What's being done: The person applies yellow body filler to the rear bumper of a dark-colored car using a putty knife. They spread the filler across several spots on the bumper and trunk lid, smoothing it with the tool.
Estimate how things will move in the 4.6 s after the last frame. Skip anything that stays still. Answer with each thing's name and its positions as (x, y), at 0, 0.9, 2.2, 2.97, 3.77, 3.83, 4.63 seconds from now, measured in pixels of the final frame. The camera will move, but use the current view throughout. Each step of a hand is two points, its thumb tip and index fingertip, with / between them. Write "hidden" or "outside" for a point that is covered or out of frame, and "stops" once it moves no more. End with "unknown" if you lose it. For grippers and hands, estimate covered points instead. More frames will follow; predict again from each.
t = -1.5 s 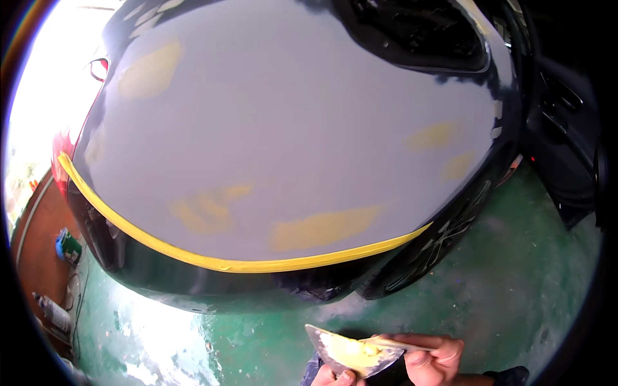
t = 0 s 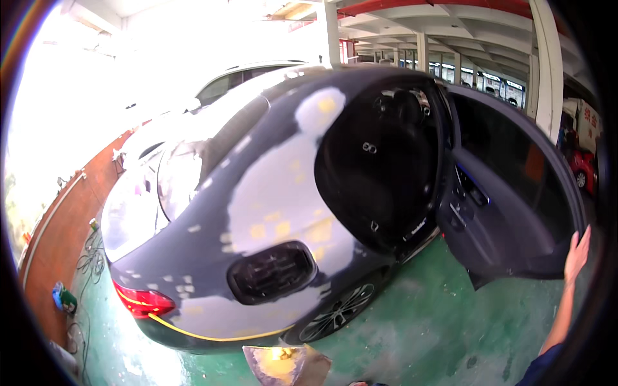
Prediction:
putty knife with yellow filler: (273, 365) hidden hidden hidden (98, 334) (104, 330) (134, 324)
rectangular metal scraper: (313, 368) (120, 373) hidden hidden (123, 364) (131, 360) (186, 349)
dark rear car door: (507, 193) (431, 147) (355, 196) stops
right hand: (580, 234)/(591, 226) (386, 200)/(403, 200) outside unknown

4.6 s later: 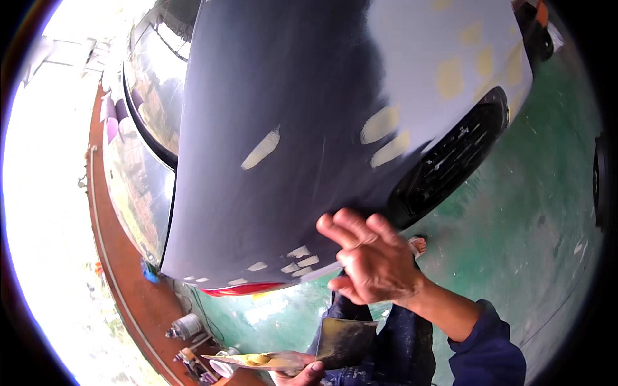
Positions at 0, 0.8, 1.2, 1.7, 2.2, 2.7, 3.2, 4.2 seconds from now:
putty knife with yellow filler: (263, 361) (265, 368) (259, 372) (261, 369) (261, 360) (275, 359) (271, 358) (242, 335)
rectangular metal scraper: (346, 343) (344, 340) (337, 341) (337, 342) (348, 337) (368, 330) (363, 329) (331, 325)
left hand: (314, 365)/(310, 369) (323, 368)/outside (319, 371)/outside (318, 371)/outside (325, 367)/outside (348, 364)/outside (343, 364)/(346, 379) (299, 363)/(302, 375)
right hand: (331, 283)/(357, 267) (347, 259)/(373, 256) (338, 256)/(365, 248) (358, 257)/(380, 255) (429, 185)/(439, 186) (422, 198)/(435, 199) (430, 239)/(438, 237) (420, 299)/(423, 299)

